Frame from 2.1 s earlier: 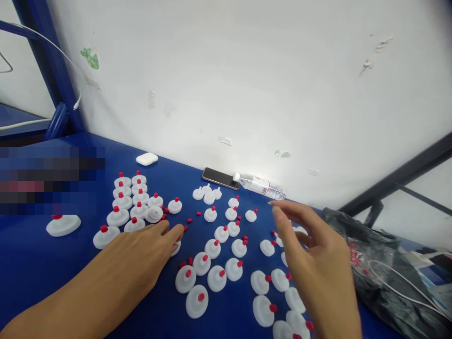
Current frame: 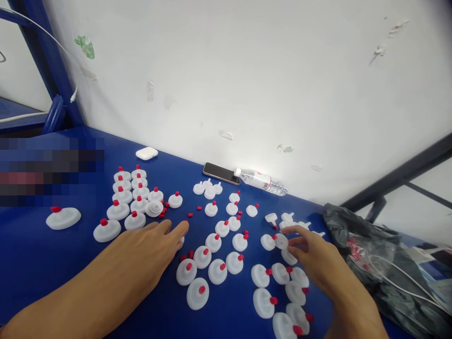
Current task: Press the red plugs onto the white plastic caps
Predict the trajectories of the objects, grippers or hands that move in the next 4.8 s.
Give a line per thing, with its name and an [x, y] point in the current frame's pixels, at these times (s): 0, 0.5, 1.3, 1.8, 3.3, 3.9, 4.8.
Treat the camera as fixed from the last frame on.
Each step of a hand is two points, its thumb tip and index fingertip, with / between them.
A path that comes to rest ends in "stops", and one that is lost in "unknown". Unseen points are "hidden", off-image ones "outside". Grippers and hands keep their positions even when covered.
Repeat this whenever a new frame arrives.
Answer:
white plastic cap with red plug: [289, 255] [289, 255] [289, 255] [289, 255] [263, 245] [219, 249] [205, 263]
left hand: [162, 239]/[184, 236] [164, 244]/[187, 239] [170, 246]/[192, 240] [175, 244]/[192, 241] [177, 242]/[186, 251] [200, 249]/[210, 246] [185, 244]/[208, 247]
right hand: [293, 247]/[278, 235] [288, 249]/[278, 236] [305, 270]/[298, 251] [293, 247]/[285, 234] [273, 235]/[258, 226] [229, 233]/[220, 230] [212, 247]/[209, 248]

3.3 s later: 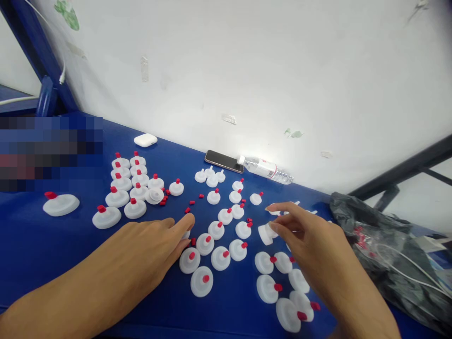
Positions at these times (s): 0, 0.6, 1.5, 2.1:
white plastic cap with red plug: [267, 233] [221, 237] [207, 250] [201, 243]
left hand: [178, 229]/[187, 238] [200, 237]/[212, 234] [184, 232]/[209, 235] [181, 231]/[198, 238]
right hand: [278, 223]/[262, 214] [232, 221]/[222, 218] [213, 235]/[210, 237] [290, 216]/[282, 215]

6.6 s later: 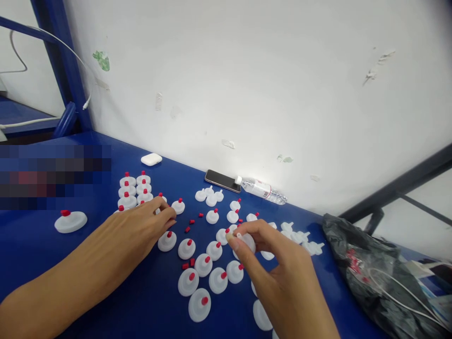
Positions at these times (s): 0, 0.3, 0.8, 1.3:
white plastic cap: [245, 244] [223, 250] [210, 256] [209, 251]
left hand: [152, 218]/[170, 222] [193, 241]/[200, 242] [182, 240]/[204, 250] [182, 244]/[205, 253]
right hand: [230, 233]/[229, 248] [206, 241]/[198, 253] [200, 257]/[183, 259] [200, 257]/[188, 224]

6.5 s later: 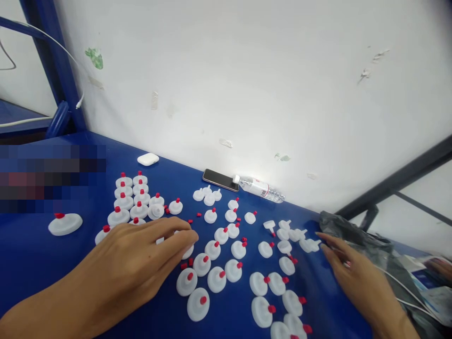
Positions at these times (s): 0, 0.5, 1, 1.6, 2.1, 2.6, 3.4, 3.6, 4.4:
white plastic cap: hidden [173, 256] [171, 260] [170, 268] stops
white plastic cap: [307, 246] [308, 246] [309, 257] [315, 247] [314, 246] [314, 246] [312, 246] [312, 246] [205, 249]
left hand: [175, 241]/[193, 241] [183, 233]/[186, 250] [181, 243]/[184, 249] [148, 229]/[168, 229] [146, 240]/[178, 235] [148, 241]/[173, 241] [145, 240]/[170, 246] [146, 240]/[173, 243] [184, 244]/[195, 241]
right hand: [322, 239]/[313, 236] [312, 243]/[308, 241] [315, 249]/[314, 257] [316, 240]/[317, 246] [313, 239]/[313, 243] [311, 238]/[313, 243] [309, 238]/[311, 242] [309, 238]/[311, 241] [197, 245]/[181, 253]

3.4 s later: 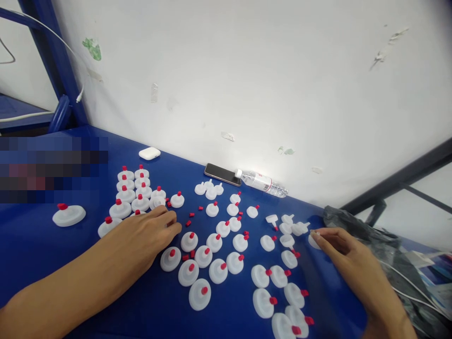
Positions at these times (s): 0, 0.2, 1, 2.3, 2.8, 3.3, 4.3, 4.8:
white plastic cap: [315, 240] [315, 239] [205, 240] [197, 235] [192, 238] [190, 238] [191, 240] [192, 244]
left hand: [147, 232]/[172, 238] [148, 232]/[175, 236] [184, 235]/[195, 233] unknown
right hand: [312, 232]/[314, 236] [312, 231]/[314, 235] [197, 237]/[181, 244] [190, 240]/[185, 211] [188, 241]/[177, 208] [186, 244]/[176, 205] [188, 244]/[169, 211] [184, 238]/[169, 206]

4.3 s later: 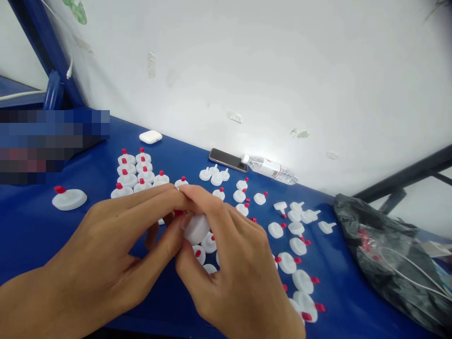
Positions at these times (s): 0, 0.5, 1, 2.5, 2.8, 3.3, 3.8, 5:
white plastic cap: [196, 228] [197, 232] [205, 212] [189, 224] [195, 224] [281, 209] [276, 215] [296, 230]
small red plug: [179, 213] [181, 219] [180, 204] hidden hidden [269, 204] [272, 208] [284, 226]
left hand: [178, 213]/[197, 216] [181, 220]/[202, 223] [179, 205]/[193, 203] [166, 206]/[160, 236] [174, 208]/[176, 242] [191, 217]/[198, 230] [183, 216]/[193, 228] [192, 249]/[213, 222]
right hand: [193, 232]/[170, 196] [189, 224]/[170, 190] [189, 213]/[188, 186] [176, 219]/[165, 179] [185, 217]/[168, 194] [272, 203]/[267, 204] [270, 209]/[263, 212] [283, 227]/[277, 224]

